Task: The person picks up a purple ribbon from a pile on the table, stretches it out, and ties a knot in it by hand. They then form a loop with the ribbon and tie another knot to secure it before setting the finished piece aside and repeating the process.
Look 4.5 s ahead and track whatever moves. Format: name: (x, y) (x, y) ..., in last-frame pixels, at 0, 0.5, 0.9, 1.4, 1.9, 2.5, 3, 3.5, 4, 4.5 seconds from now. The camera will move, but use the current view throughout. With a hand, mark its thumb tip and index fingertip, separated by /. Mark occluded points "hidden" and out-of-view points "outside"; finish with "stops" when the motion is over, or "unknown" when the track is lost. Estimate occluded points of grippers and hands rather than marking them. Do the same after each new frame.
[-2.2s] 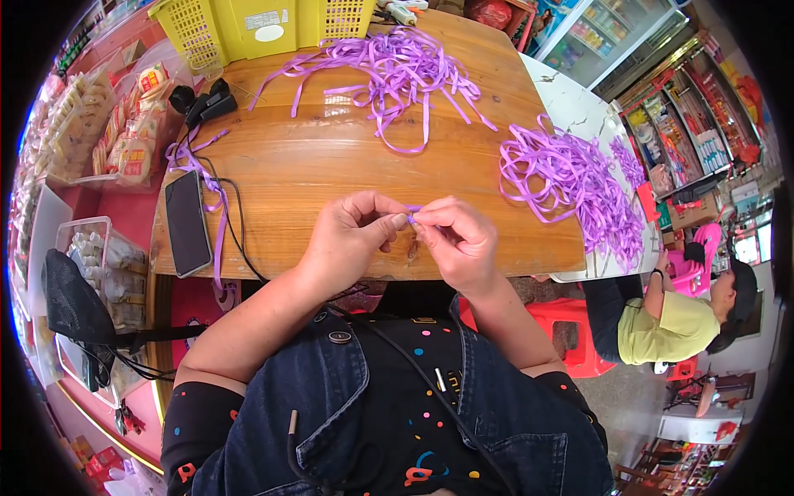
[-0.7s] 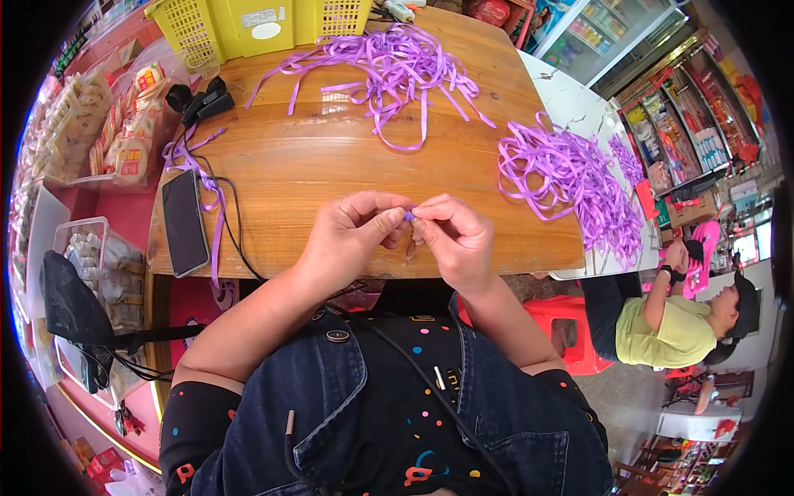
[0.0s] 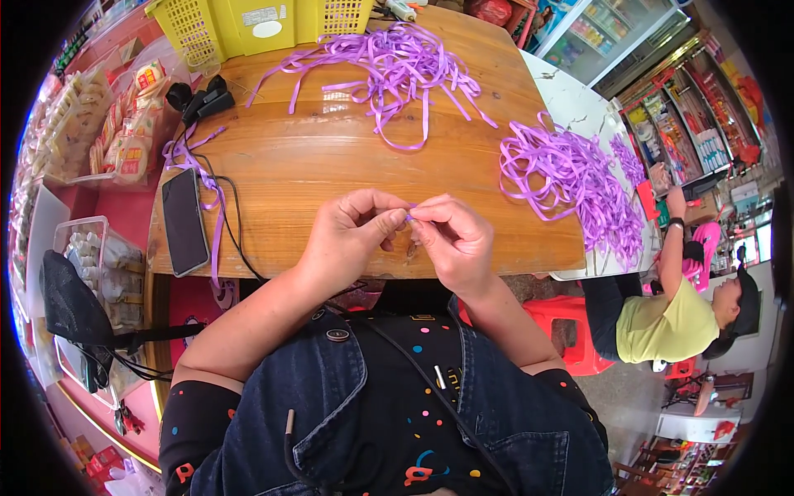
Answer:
purple ribbon: (409, 216) (409, 216) (405, 217) (401, 215) (402, 204) (406, 205) (407, 205) (399, 202) (393, 200) (384, 196)
left hand: (401, 214)/(406, 214) (400, 208)/(402, 216) (399, 210)/(392, 221) (395, 207)/(387, 218) (402, 213)/(389, 221) (406, 215)/(397, 224) (408, 228)/(408, 221) (405, 226)/(405, 221) (408, 230)/(405, 227) (407, 242)/(405, 241)
right hand: (416, 223)/(414, 216) (415, 226)/(416, 222) (413, 226)/(413, 220) (410, 228)/(410, 222) (413, 227)/(413, 221) (420, 227)/(419, 221) (428, 228)/(428, 220) (423, 232)/(423, 224) (423, 235)/(423, 230) (423, 243)/(423, 237)

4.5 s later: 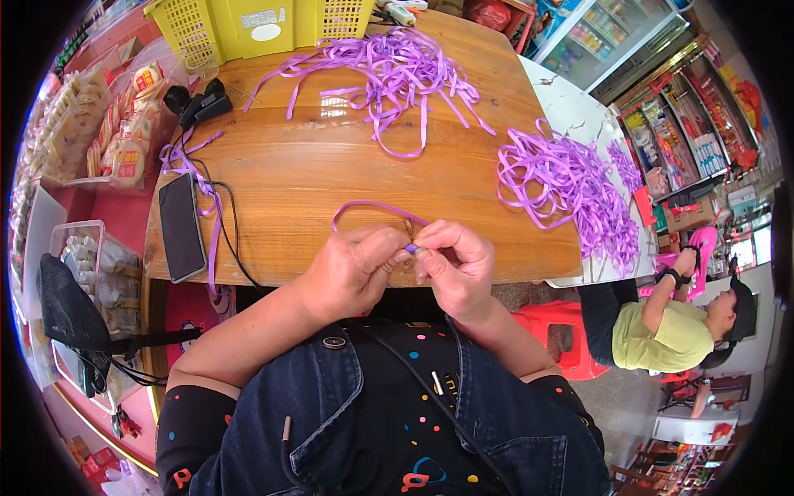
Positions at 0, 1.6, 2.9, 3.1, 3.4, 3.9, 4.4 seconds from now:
purple ribbon: (382, 206) (383, 206) (396, 210) (401, 208) (402, 209) (403, 209) (415, 219)
left hand: (405, 252)/(403, 252) (397, 277)/(391, 279) (383, 221)/(380, 215) (409, 263)/(406, 254) (403, 260)/(395, 256) (401, 260)/(394, 261) (404, 268)/(399, 271)
right hand: (421, 254)/(422, 248) (419, 276)/(421, 272) (426, 243)/(432, 211) (414, 249)/(439, 196) (412, 255)/(446, 190) (415, 255)/(441, 193) (410, 266)/(428, 201)

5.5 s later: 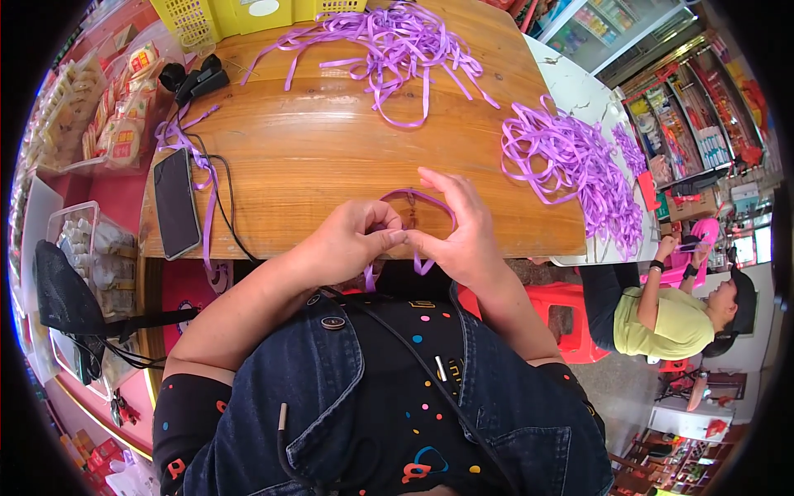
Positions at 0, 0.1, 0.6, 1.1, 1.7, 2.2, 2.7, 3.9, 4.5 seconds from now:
purple ribbon: (412, 192) (412, 192) (410, 217) (411, 228) (400, 234) (400, 237) (412, 224) (520, 168) (528, 179)
left hand: (405, 232)/(399, 237) (406, 234)/(399, 242) (395, 202)/(395, 215) (396, 203)/(401, 212) (399, 208)/(400, 218) (402, 198)/(403, 205) (396, 186)/(404, 199) (340, 162)/(343, 170) (362, 182)/(355, 190)
right hand: (412, 232)/(426, 171) (409, 234)/(423, 171) (412, 226)/(425, 171) (411, 219)/(416, 176) (405, 213)/(404, 190) (412, 198)/(402, 187) (430, 186)/(403, 182) (544, 171)/(540, 168) (473, 192)/(471, 188)

